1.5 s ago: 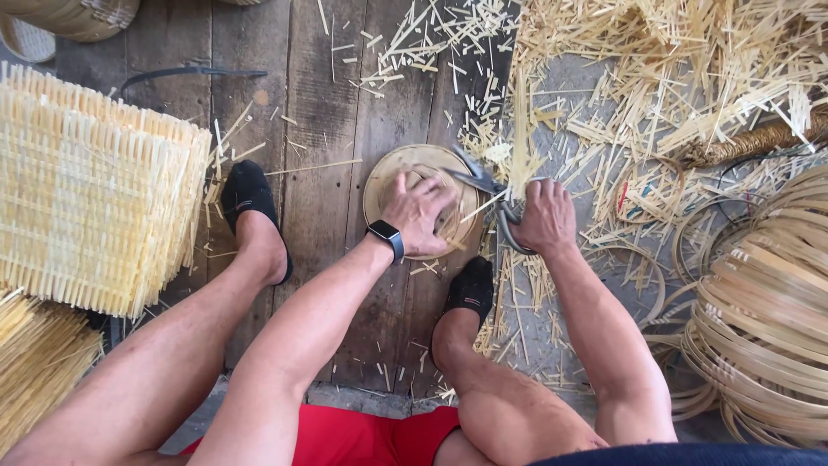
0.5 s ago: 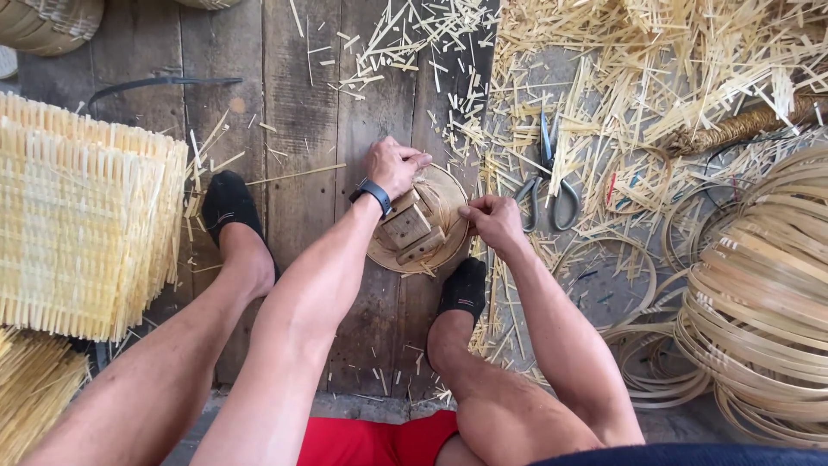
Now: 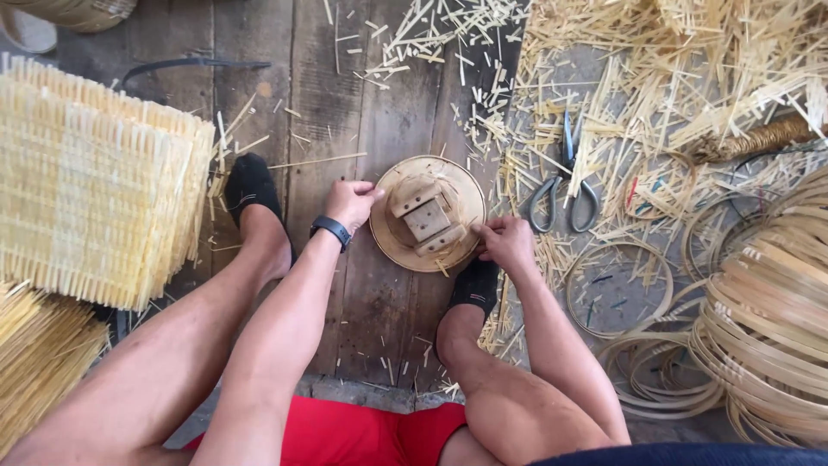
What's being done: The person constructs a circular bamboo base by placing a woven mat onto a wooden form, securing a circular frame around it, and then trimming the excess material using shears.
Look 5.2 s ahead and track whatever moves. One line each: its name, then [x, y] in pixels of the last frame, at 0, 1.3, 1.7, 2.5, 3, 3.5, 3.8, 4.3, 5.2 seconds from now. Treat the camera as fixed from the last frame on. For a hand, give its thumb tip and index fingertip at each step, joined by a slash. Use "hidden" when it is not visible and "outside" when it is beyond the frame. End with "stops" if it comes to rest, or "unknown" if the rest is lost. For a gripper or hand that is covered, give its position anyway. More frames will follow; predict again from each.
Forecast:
round wooden form: [427, 214] [464, 183] [545, 196] [561, 208] [563, 205] [555, 199] [451, 182] [434, 187] hidden
round woven bamboo tray: [427, 215] [453, 168] [404, 167] hidden hidden hidden hidden hidden hidden
woven bamboo mat: [88, 184] [88, 184] [88, 184] [88, 184] [88, 184] [88, 184] [88, 184] [52, 233] [419, 194]
left hand: [382, 191]/[373, 185] [429, 188]/[427, 165] [366, 151]/[353, 142] outside unknown
right hand: [475, 226]/[482, 230] [458, 204]/[467, 200] [553, 215]/[558, 210] [546, 229]/[588, 214] [549, 229]/[592, 213] [560, 219]/[568, 216] [512, 197]/[492, 192] [474, 219]/[462, 214] [477, 208]/[485, 201]

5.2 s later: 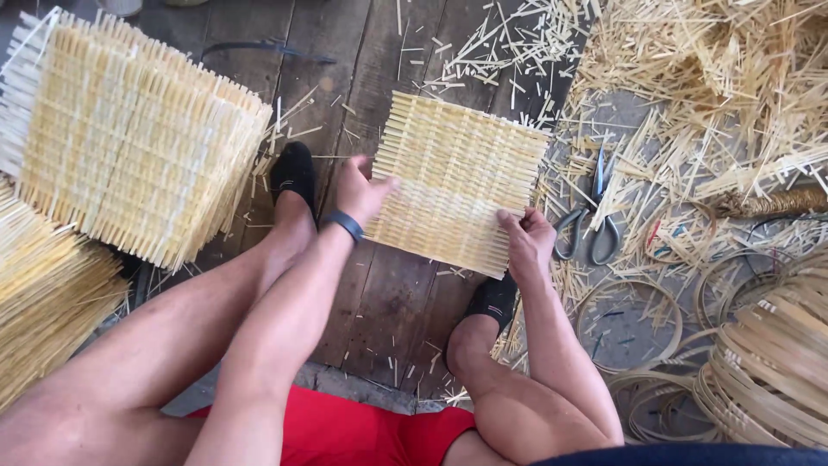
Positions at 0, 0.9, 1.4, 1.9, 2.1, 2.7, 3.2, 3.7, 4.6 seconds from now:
thin bamboo ring: [629, 325] [629, 325] [679, 307] [684, 253] [573, 221] [504, 192] [459, 188] [463, 178] [458, 185]
left hand: [397, 182]/[377, 160] [399, 154]/[364, 120] [397, 150]/[368, 113] [470, 171]/[451, 134] [503, 145]/[517, 154] [434, 139]/[436, 161] [405, 164]/[403, 153] [408, 164]/[402, 157] [406, 166]/[399, 165]
right hand: [503, 210]/[509, 206] [617, 323]/[621, 318] [628, 311]/[637, 307] [699, 305]/[676, 299] [687, 242]/[651, 239] [593, 197]/[573, 207] [518, 202]/[530, 192] [522, 191]/[533, 181] [518, 199]/[526, 194]

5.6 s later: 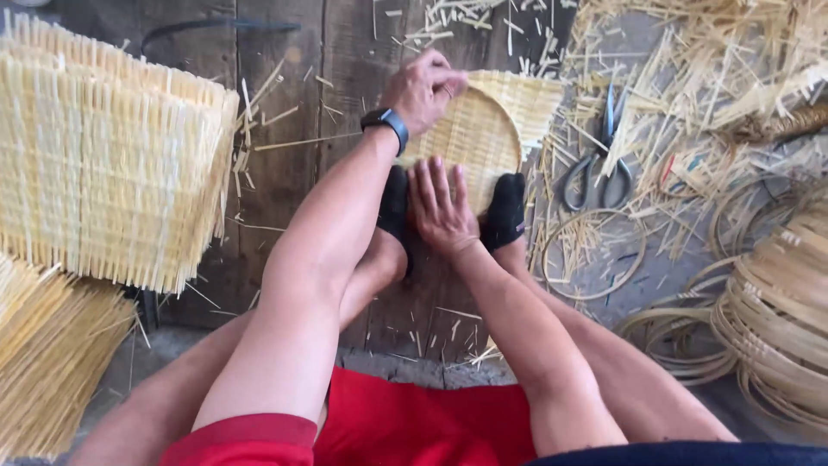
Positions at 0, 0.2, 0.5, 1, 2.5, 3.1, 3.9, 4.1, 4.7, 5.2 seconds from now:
metal shears: [603, 155] [603, 155] [603, 155] [603, 155] [519, 199] [536, 191] [535, 175] [526, 165] [543, 169] [520, 163]
woven bamboo mat: [468, 140] [460, 164] [453, 163] [456, 144] [446, 168] [456, 173] [452, 175] [455, 175] [461, 178] [454, 176]
thin bamboo ring: [459, 145] [454, 171] [452, 167] [453, 133] [447, 168] [452, 172] stops
left hand: [460, 93]/[460, 90] [457, 97]/[460, 93] [459, 90]/[447, 103] [463, 122]/[455, 89] [466, 200]/[456, 126] [471, 190]/[482, 137] [474, 202]/[450, 126] [472, 200]/[446, 126] [446, 218]/[479, 138] [466, 209]/[470, 137]
right hand: [415, 214]/[413, 178] [445, 181]/[448, 141] [491, 95]/[485, 106] [636, 141]/[644, 153] [499, 218]/[507, 226] [538, 201]/[560, 198] [548, 191]/[567, 182] [541, 186]/[561, 169] [548, 180]/[570, 168] [528, 184]/[560, 162]

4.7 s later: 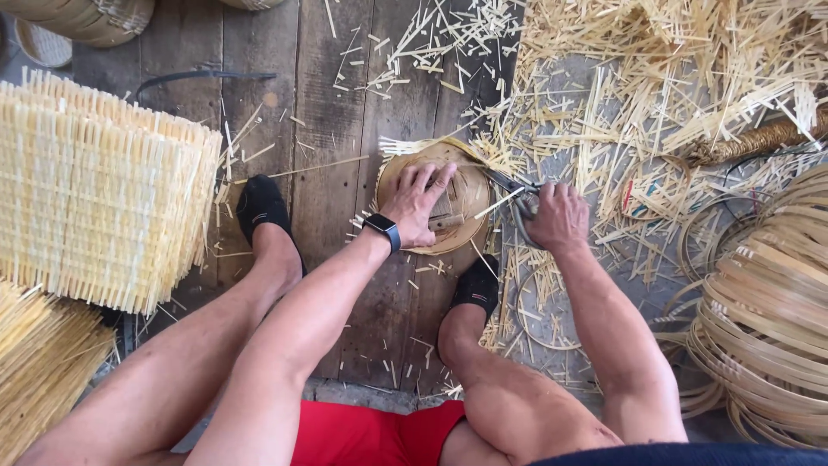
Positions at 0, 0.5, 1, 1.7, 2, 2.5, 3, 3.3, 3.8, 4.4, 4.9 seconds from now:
metal shears: [520, 194] [499, 188] [525, 207] [506, 211] [511, 205] [498, 199] [510, 206] [506, 198] [575, 189] [566, 180] [566, 180]
round wooden form: [435, 201] [430, 199] [432, 202] [426, 203] [426, 201] [427, 197] [425, 199] [424, 203] [422, 212] [431, 218] [428, 220]
woven bamboo mat: [435, 201] [427, 199] [431, 203] [426, 203] [426, 201] [427, 197] [425, 200] [424, 203] [422, 212] [431, 219] [428, 221]
thin bamboo ring: [435, 201] [430, 200] [431, 203] [426, 203] [426, 201] [427, 198] [425, 200] [424, 203] [422, 212] [431, 219] [428, 221]
left hand: [427, 241]/[454, 164] [446, 232]/[445, 164] [423, 238]/[464, 188] [450, 230]/[456, 183] [441, 236]/[463, 195] [461, 217]/[427, 163] [439, 241]/[454, 177] [429, 250]/[457, 188] [420, 201]/[417, 163] [451, 162]/[446, 161] [440, 152]/[436, 151]
right hand: [526, 204]/[547, 193] [507, 209]/[536, 187] [520, 215]/[536, 200] [504, 217]/[525, 194] [513, 211]/[535, 197] [505, 211]/[531, 189] [514, 208]/[533, 195] [518, 216]/[539, 196] [546, 216]/[576, 209] [477, 216]/[486, 218] [480, 214]/[486, 217]

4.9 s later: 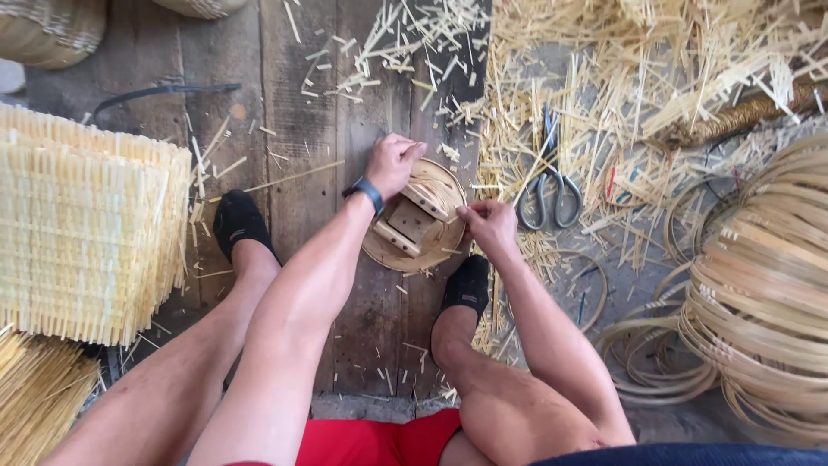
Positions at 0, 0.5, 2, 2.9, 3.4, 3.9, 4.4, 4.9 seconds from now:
round wooden form: [413, 216] [405, 215] [432, 227] [532, 211] [533, 208] [525, 213] [399, 235] [400, 243]
woven bamboo mat: [413, 217] [410, 211] [396, 184] outside hidden hidden hidden hidden
woven bamboo mat: [78, 230] [78, 230] [78, 230] [78, 230] [78, 230] [78, 230] [78, 230] [39, 275]
thin bamboo ring: [413, 217] [410, 211] [396, 184] outside hidden hidden hidden hidden
left hand: [419, 146]/[416, 145] [365, 191]/[357, 187] [344, 158]/[351, 167] [265, 8]/[268, 3] outside outside [380, 179]/[373, 158] [172, 277]/[94, 260]
right hand: [465, 206]/[472, 209] [457, 223]/[463, 225] [479, 223]/[480, 189] [518, 209]/[583, 176] [520, 212]/[585, 179] [532, 207]/[579, 184] [476, 204]/[470, 196] [475, 206]/[461, 204]

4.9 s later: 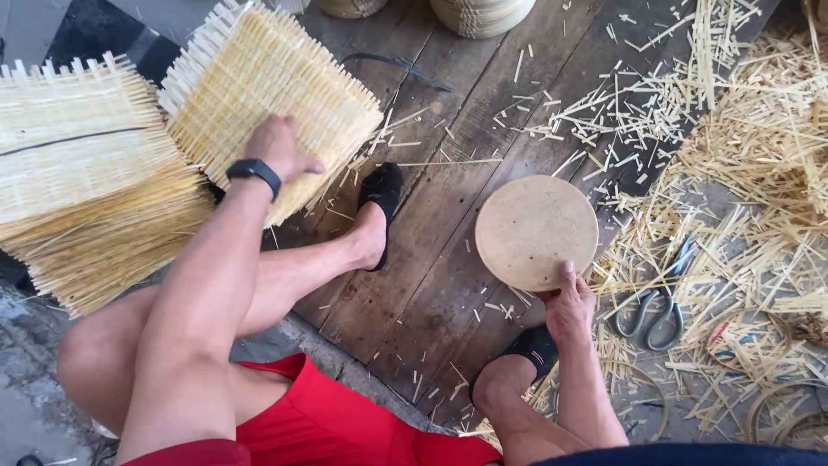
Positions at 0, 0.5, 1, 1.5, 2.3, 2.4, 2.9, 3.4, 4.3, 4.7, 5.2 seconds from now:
woven bamboo mat: [274, 106] [449, 106] [536, 215] [530, 214] [547, 210] stops
thin bamboo ring: [616, 412] [616, 412] [616, 412] [616, 412] [647, 266] [629, 266] [573, 272] [581, 230] [587, 316] [590, 271] [568, 198]
left hand: [321, 170]/[284, 125] [440, 162]/[444, 166] [484, 203]/[473, 176] [479, 195]/[478, 185] [584, 213]/[594, 227] [572, 202]/[584, 221] [565, 197]/[552, 215] [545, 155]/[549, 179] [608, 192]/[590, 253] [569, 170]/[559, 197] [503, 140]/[519, 145]
right hand: [570, 263]/[554, 258] [611, 278]/[589, 266] [560, 255]/[570, 252] [623, 327]/[638, 332] [726, 319]/[719, 327] [719, 312]/[698, 312] [669, 274]/[653, 299] [610, 302]/[631, 289] [628, 243]/[640, 236] [723, 261]/[677, 273] [634, 246]/[635, 243]

